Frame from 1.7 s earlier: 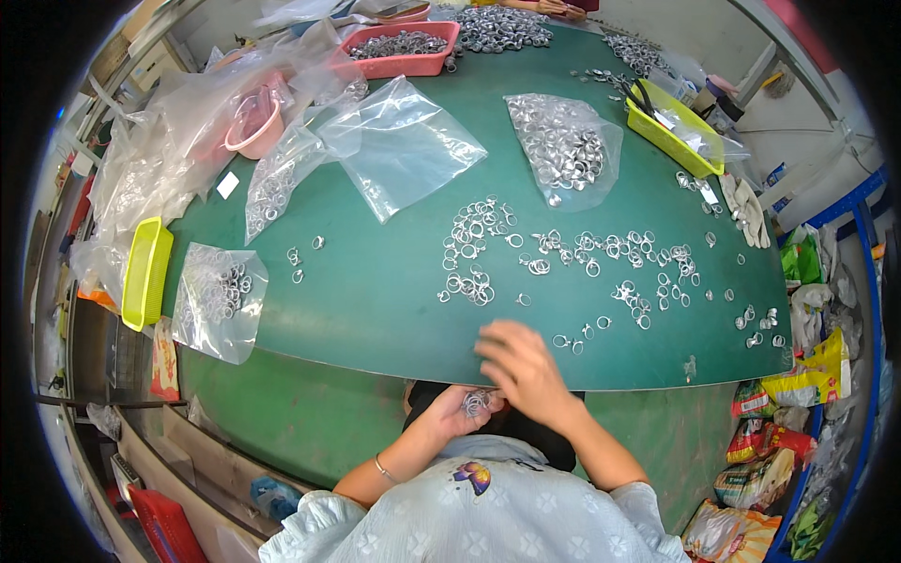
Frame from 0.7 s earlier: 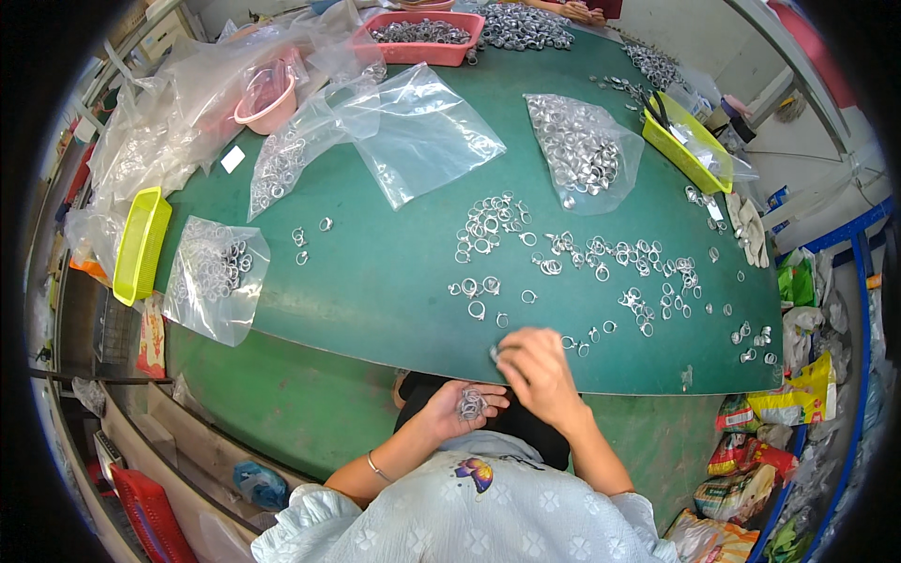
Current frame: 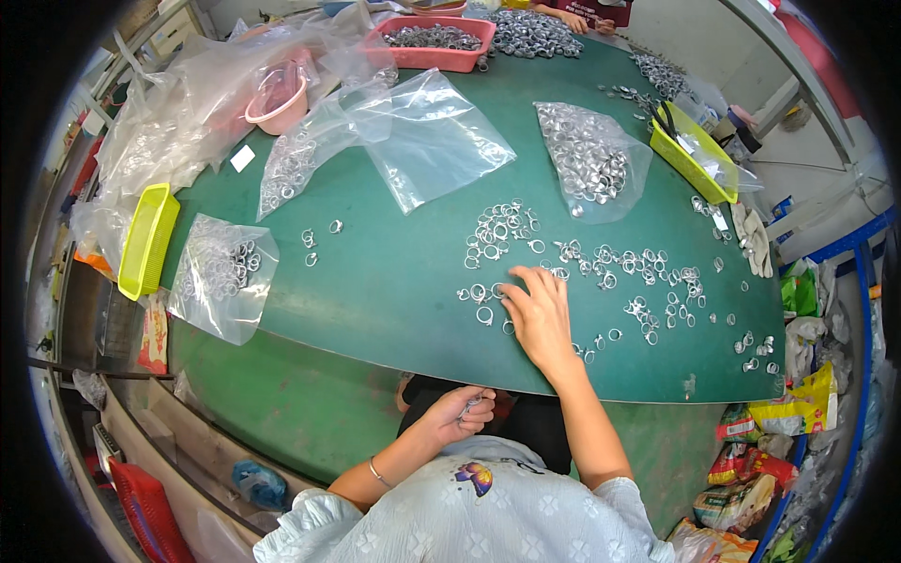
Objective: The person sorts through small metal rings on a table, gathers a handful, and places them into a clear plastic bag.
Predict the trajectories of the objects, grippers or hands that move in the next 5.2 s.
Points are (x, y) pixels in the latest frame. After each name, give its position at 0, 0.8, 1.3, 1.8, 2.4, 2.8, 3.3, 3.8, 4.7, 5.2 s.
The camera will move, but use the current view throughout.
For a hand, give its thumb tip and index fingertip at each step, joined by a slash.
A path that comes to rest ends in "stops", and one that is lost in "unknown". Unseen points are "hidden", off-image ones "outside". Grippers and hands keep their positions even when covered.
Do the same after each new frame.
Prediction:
handful of metal rings: (469, 407) (464, 410) (463, 407) (464, 410) (462, 426) (461, 394) (471, 345) (473, 347) (469, 342) (489, 351)
left hand: (486, 383)/(487, 398) (467, 376)/(494, 391) (467, 380)/(478, 391) (472, 380)/(482, 391) (469, 392)/(485, 424) (463, 354)/(489, 372) (466, 313)/(485, 306) (472, 320)/(485, 307) (456, 307)/(479, 300) (489, 316)/(506, 315)
right hand: (514, 301)/(514, 291) (489, 368)/(489, 354) (478, 338)/(479, 327) (486, 358)/(482, 350) (543, 293)/(545, 278) (523, 259)/(531, 254) (502, 235)/(512, 235) (512, 264)/(520, 250) (483, 287)/(491, 283) (618, 277)/(628, 266)

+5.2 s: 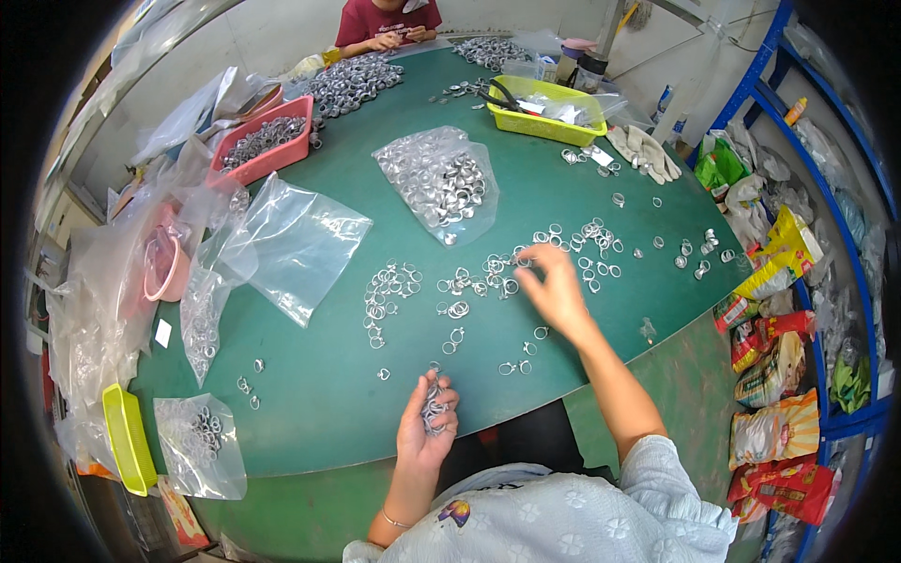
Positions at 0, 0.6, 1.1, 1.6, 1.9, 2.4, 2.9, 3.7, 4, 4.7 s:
handful of metal rings: (434, 408) (471, 416) (482, 418) (495, 390) (490, 391) (492, 413) (484, 407) (477, 403) (474, 403) (478, 414)
left hand: (418, 378)/(431, 371) (457, 391)/(473, 382) (466, 391)/(489, 382) (477, 361)/(491, 354) (473, 364)/(484, 350) (478, 382)/(490, 378) (472, 377)/(487, 365) (465, 378)/(475, 361) (462, 376)/(475, 359) (463, 385)/(475, 371)
right hand: (518, 278)/(523, 261) (528, 288)/(527, 268) (533, 276)/(530, 267) (525, 272)/(526, 255) (516, 272)/(519, 263) (494, 338)/(497, 315) (496, 382)/(490, 367) (479, 332)/(485, 320) (485, 353)/(487, 345) (516, 391)/(520, 383)

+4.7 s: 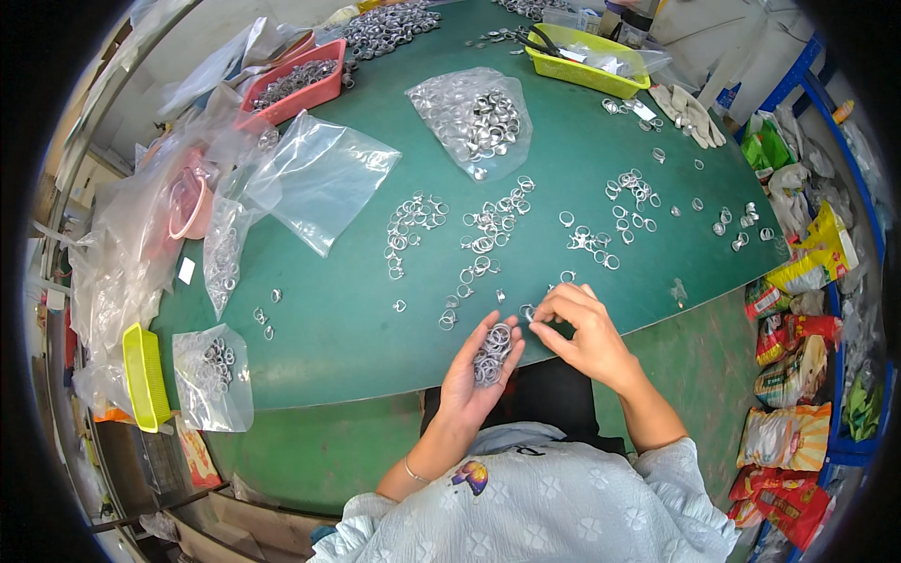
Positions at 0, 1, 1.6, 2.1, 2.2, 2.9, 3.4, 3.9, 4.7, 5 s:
handful of metal rings: (491, 355) (468, 354) (460, 344) (343, 361) (287, 382) (225, 349) (224, 361) stops
handful of metal rings: hidden hidden hidden hidden hidden hidden hidden (496, 304) (503, 327) (538, 308)
left hand: (480, 325)/(495, 312) (463, 322)/(475, 305) (445, 310)/(463, 299) (349, 329)/(350, 315) (292, 346)/(295, 340) (208, 354)/(206, 350) (231, 355)/(214, 346) (473, 302)/(494, 291) (501, 311)/(508, 295) (541, 287)/(551, 278)
right hand: (535, 335)/(540, 326) (510, 250)/(510, 245) (477, 303)/(472, 285) (506, 286)/(502, 284) (507, 287)/(503, 285) (527, 269)/(522, 261) (492, 245)/(493, 234) (506, 305)/(501, 290) (538, 276)/(541, 254) (564, 231)/(568, 222)

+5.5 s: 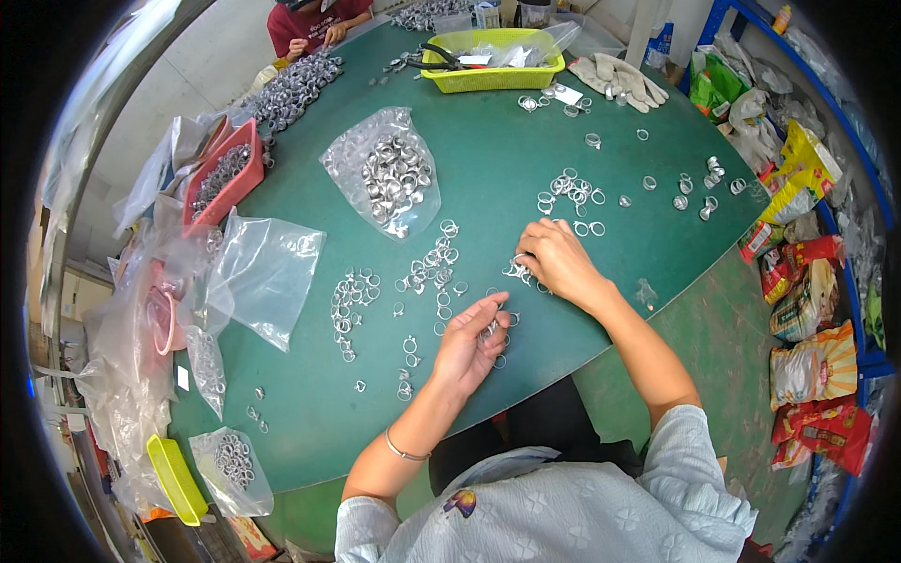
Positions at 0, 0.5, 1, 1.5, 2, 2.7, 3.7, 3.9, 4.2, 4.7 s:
handful of metal rings: (490, 328) (464, 327) (482, 324) (486, 327) (475, 328) (477, 329) (482, 328) (478, 331) (485, 332) (489, 330)
small tangle of metal rings: hidden hidden hidden (512, 275) (514, 284) (569, 134) (576, 111) stops
left hand: (487, 300)/(504, 298) (459, 297)/(477, 291) (475, 294)/(498, 290) (488, 308)/(504, 293) (477, 301)/(497, 295) (477, 302)/(496, 293) (462, 300)/(499, 290) (465, 309)/(491, 297) (490, 307)/(507, 292) (476, 307)/(505, 297)
right hand: (519, 261)/(520, 250) (498, 303)/(498, 286) (505, 288)/(500, 278) (521, 279)/(528, 265) (530, 283)/(527, 275) (573, 132)/(572, 131) (512, 285)/(509, 277) (558, 229)/(560, 224) (553, 245)/(556, 238) (570, 255)/(571, 244)

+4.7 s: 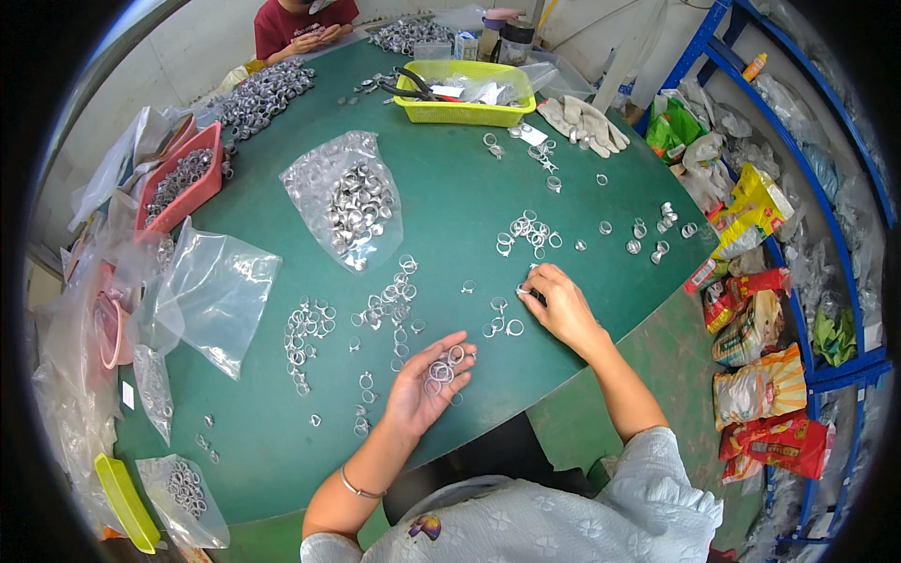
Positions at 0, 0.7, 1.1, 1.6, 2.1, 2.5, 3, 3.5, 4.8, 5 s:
left hand: (432, 345)/(461, 335) (446, 346)/(470, 336) (434, 347)/(468, 345) (455, 357)/(474, 345) (454, 353)/(473, 343) (442, 350)/(459, 340) (437, 343)/(461, 332) (444, 349)/(457, 338) (425, 336)/(448, 326) (423, 335)/(447, 327)
right hand: (525, 295)/(527, 285) (526, 310)/(530, 303) (513, 336)/(516, 319) (549, 277)/(557, 261) (528, 283)/(536, 274) (533, 258)/(536, 244) (481, 316)/(478, 303) (530, 239)/(541, 229) (475, 303)/(475, 288) (516, 240)/(515, 226)

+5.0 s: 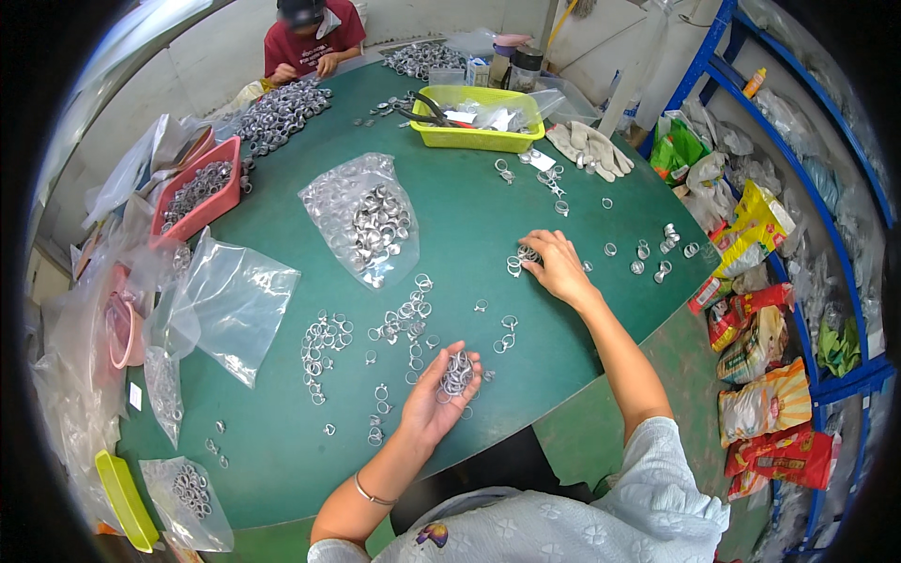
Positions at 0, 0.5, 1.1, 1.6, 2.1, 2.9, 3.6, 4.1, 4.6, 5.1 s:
handful of metal rings: (456, 373) (458, 376) (456, 376) (458, 375) (463, 376) (457, 375) (456, 372) (451, 370) (412, 354) (442, 365)
left hand: (437, 350)/(459, 343) (444, 352)/(466, 341) (440, 353)/(458, 348) (445, 353)/(463, 344) (448, 357)/(466, 348) (446, 357)/(461, 346) (445, 354)/(457, 344) (434, 348)/(453, 335) (395, 339)/(403, 321) (412, 338)/(448, 328)
right hand: (525, 262)/(524, 248) (510, 290)/(505, 285) (537, 257)/(539, 249) (521, 288)/(522, 285) (496, 323)/(492, 314) (515, 267)/(518, 257) (505, 276)/(508, 263) (466, 349)/(467, 338) (493, 345)/(492, 331) (474, 336)/(475, 327)

